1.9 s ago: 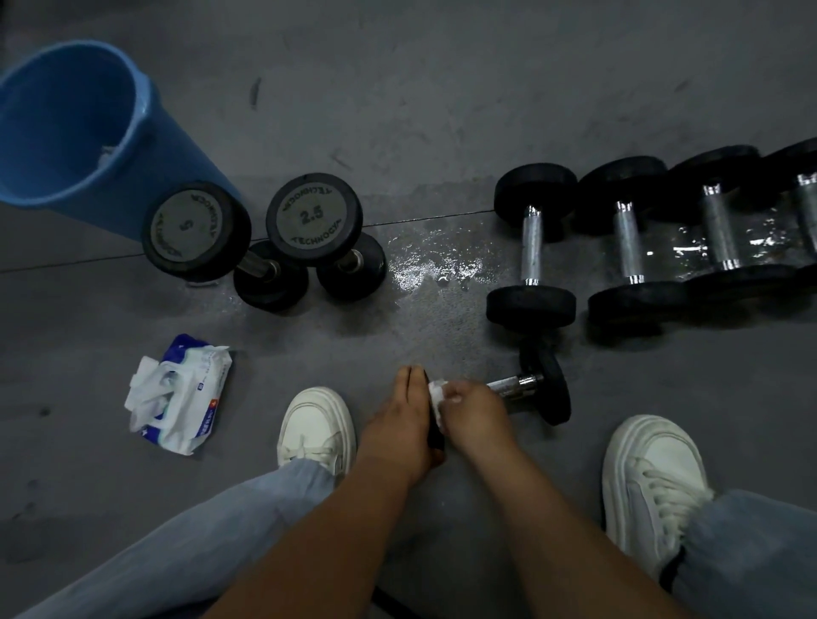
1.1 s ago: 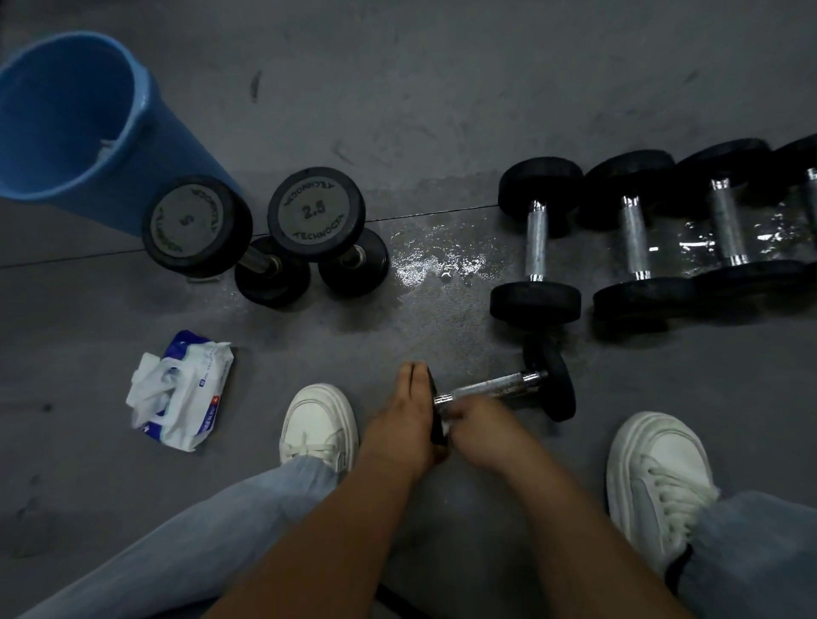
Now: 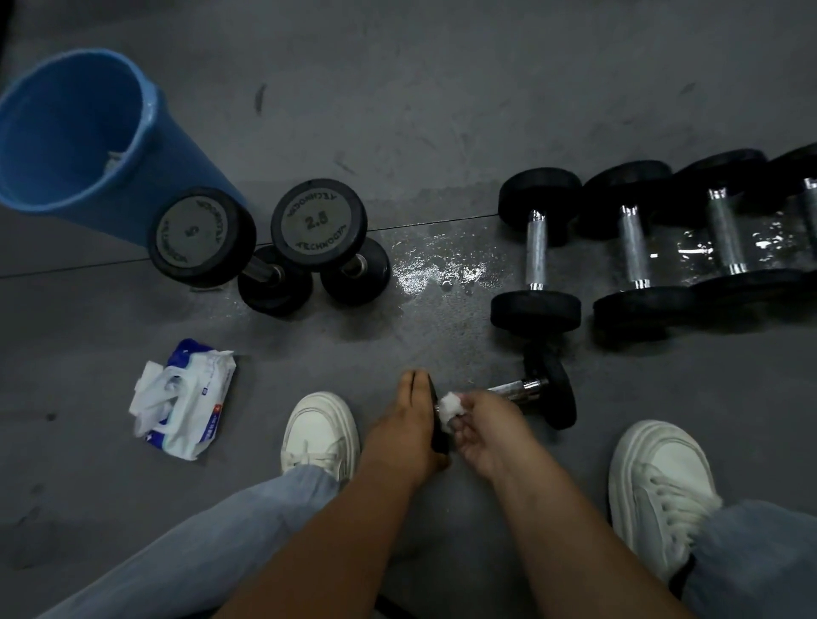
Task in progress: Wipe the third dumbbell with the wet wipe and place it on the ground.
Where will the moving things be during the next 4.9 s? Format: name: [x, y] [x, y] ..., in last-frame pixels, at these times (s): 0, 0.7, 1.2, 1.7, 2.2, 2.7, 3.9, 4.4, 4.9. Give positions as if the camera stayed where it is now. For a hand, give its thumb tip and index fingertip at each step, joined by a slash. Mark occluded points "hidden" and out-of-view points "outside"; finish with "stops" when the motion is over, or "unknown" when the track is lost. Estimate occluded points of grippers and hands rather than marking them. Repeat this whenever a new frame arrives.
crumpled white wet wipe: [449, 408] [535, 384] [536, 399] [524, 367] [525, 386] [527, 404] [502, 395] [512, 388] [532, 401]
right hand: [452, 404]/[448, 404] [504, 417]/[545, 373] [511, 403]/[508, 388] [508, 414]/[527, 354] [516, 415]/[518, 402] [515, 417]/[519, 391] [495, 418]/[500, 403] [542, 414]/[521, 399] [499, 449]/[540, 399]

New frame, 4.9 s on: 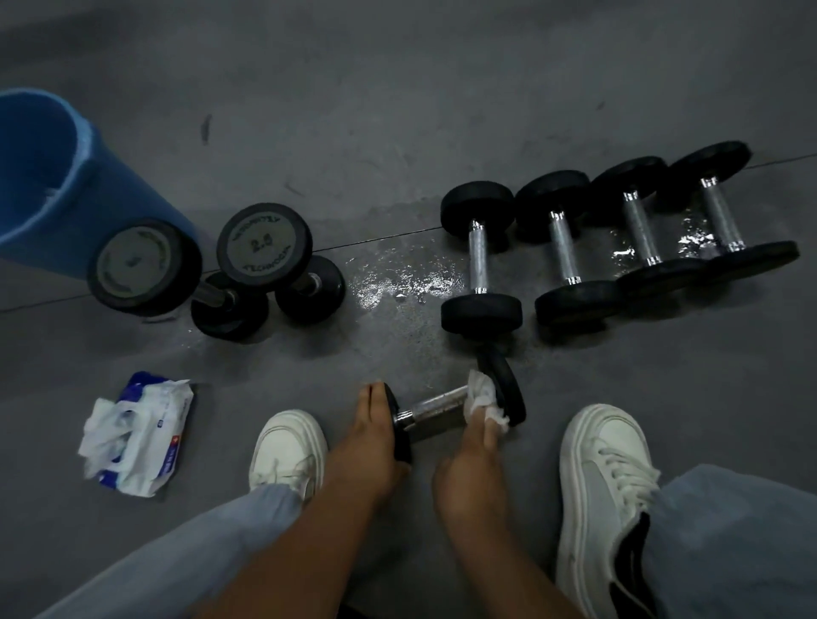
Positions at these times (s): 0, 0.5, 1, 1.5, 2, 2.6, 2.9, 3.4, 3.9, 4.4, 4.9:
crumpled white wet wipe: [484, 398] [480, 413] [487, 400] [481, 377] [474, 368] [490, 396] [481, 377] [476, 385] [472, 357] [478, 398] [474, 371]
right hand: [457, 448]/[490, 396] [478, 413]/[474, 409] [482, 404]/[474, 393] [462, 427]/[476, 367] [461, 419]/[470, 366] [485, 399]/[488, 397] [471, 375]/[473, 374] [469, 389]/[472, 382] [446, 411]/[469, 366] [452, 422]/[472, 392] [443, 408]/[465, 362]

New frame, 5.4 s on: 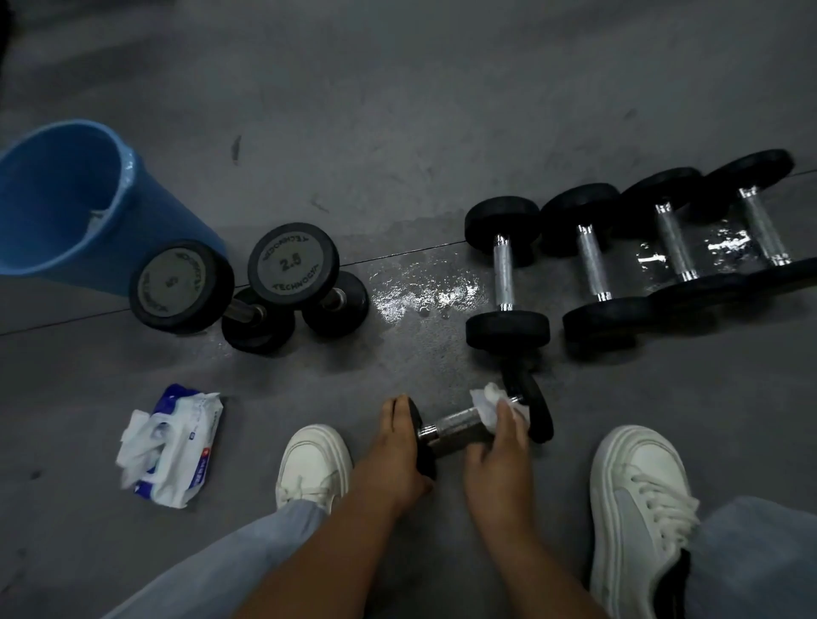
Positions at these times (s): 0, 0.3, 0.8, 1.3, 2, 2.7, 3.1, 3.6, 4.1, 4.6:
small black dumbbell with chrome handle: [471, 417] [472, 417] [471, 418] [472, 418] [473, 417] [476, 426] [484, 447] [492, 471] [484, 453] [474, 427]
crumpled white wet wipe: [493, 403] [507, 423] [504, 397] [473, 408] [440, 408] [464, 422] [446, 465] [477, 458] [487, 419] [451, 415]
left hand: [429, 480]/[400, 391] [428, 479]/[400, 391] [428, 478]/[400, 391] [430, 476]/[401, 389] [435, 475]/[402, 389] [438, 490]/[409, 403] [445, 497]/[411, 430] [436, 566]/[421, 465] [442, 535]/[404, 437] [433, 467]/[411, 414]
right hand: [482, 450]/[498, 403] [491, 428]/[488, 417] [472, 437]/[492, 390] [467, 418]/[463, 416] [438, 424]/[437, 397] [476, 426]/[473, 411] [455, 472]/[452, 454] [491, 469]/[482, 459] [494, 439]/[490, 419] [460, 425]/[456, 410]

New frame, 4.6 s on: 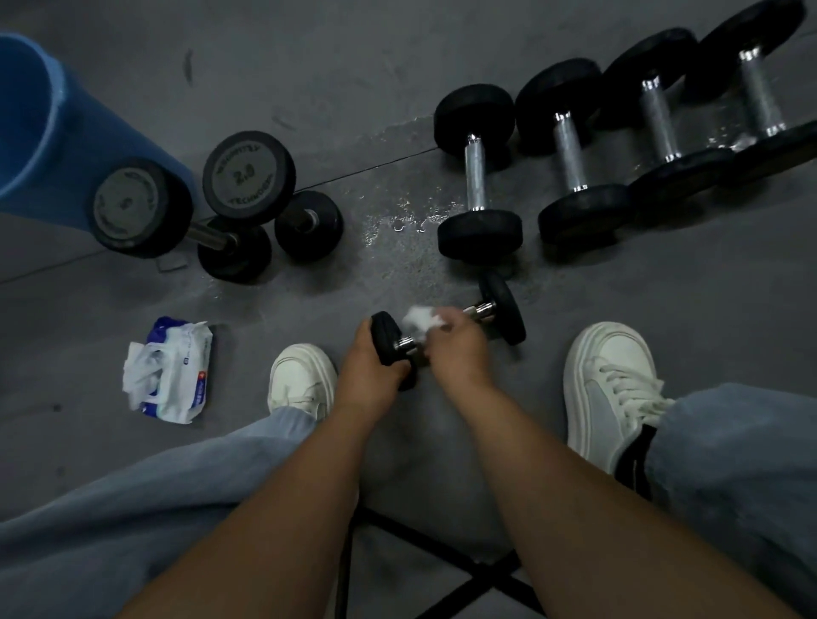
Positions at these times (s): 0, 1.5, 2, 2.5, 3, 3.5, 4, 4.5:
small black dumbbell with chrome handle: [446, 329] [457, 363] [462, 385] [461, 384] [449, 365] [438, 336] [426, 316] [428, 316]
crumpled white wet wipe: [423, 320] [449, 348] [474, 362] [437, 381] [437, 343] [441, 307] [407, 297] [419, 299]
left hand: [406, 368]/[384, 321] [401, 421]/[385, 384] [394, 362]/[414, 402] [401, 371]/[412, 398] [402, 373]/[400, 356] [391, 362]/[375, 349] [371, 315]/[371, 316] [370, 315]/[371, 316]
right hand: [432, 328]/[428, 315] [452, 364]/[447, 346] [479, 387]/[472, 364] [445, 393]/[435, 382] [437, 366]/[434, 357] [438, 336]/[437, 323] [426, 310]/[434, 317] [429, 319]/[422, 306]

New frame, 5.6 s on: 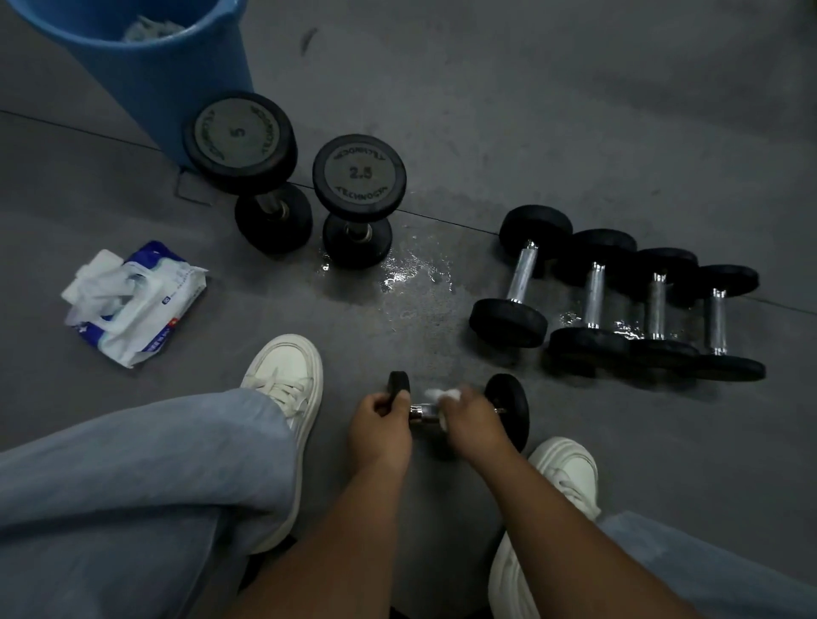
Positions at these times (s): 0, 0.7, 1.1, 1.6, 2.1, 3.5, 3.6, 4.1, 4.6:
small black dumbbell with chrome handle: [453, 413] [453, 396] [454, 409] [459, 414] [457, 384] [461, 373] stops
crumpled white wet wipe: [443, 400] [439, 387] [453, 392] [438, 408] [450, 373] [471, 360] [433, 362] [465, 364] [439, 372]
left hand: [402, 391]/[397, 397] [399, 360]/[396, 376] [402, 382]/[400, 392] [406, 421]/[393, 394] [405, 355]/[395, 354] [414, 351]/[413, 343] [414, 349]/[415, 343] [412, 346]/[411, 340] [412, 347]/[405, 338]
right hand: [441, 393]/[442, 409] [445, 389]/[437, 400] [462, 400]/[458, 401] [440, 423]/[427, 400] [442, 388]/[432, 367] [466, 365]/[463, 367] [434, 374]/[432, 375] [470, 366]/[467, 369] [433, 382]/[430, 379]

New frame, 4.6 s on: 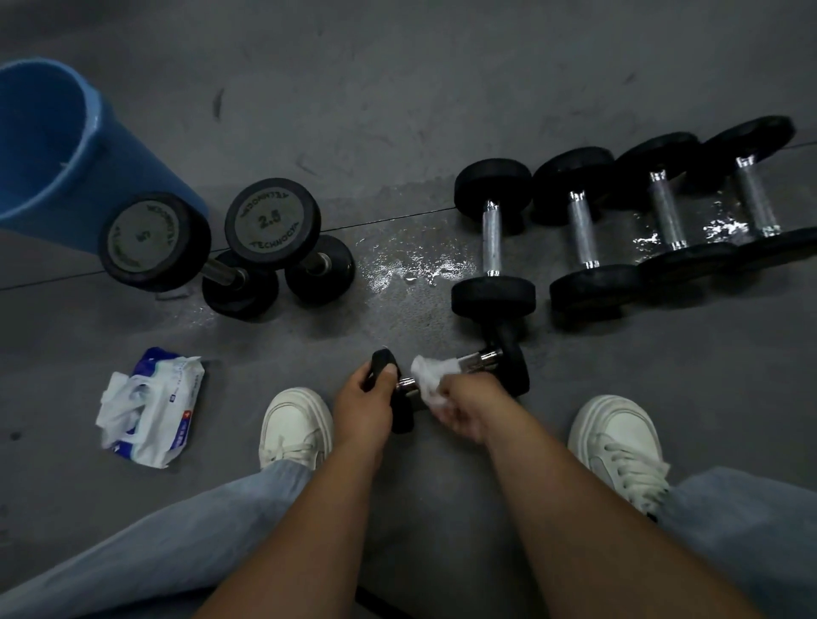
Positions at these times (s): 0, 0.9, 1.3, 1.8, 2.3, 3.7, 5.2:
small black dumbbell with chrome handle: [449, 373] [449, 373] [447, 375] [447, 372] [447, 374] [455, 407] [449, 370]
crumpled white wet wipe: [433, 378] [433, 361] [449, 354] [466, 349] [458, 359] [465, 379] [439, 352]
left hand: [390, 366]/[384, 357] [389, 364]/[381, 355] [390, 366]/[386, 357] [389, 364]/[384, 355] [388, 365]/[383, 358] [387, 401]/[391, 412] [391, 367]/[383, 349]
right hand: [429, 390]/[427, 388] [421, 385]/[421, 382] [447, 355]/[445, 356] [450, 358]/[452, 341] [448, 374]/[442, 377] [463, 386]/[451, 393] [436, 361]/[429, 369]

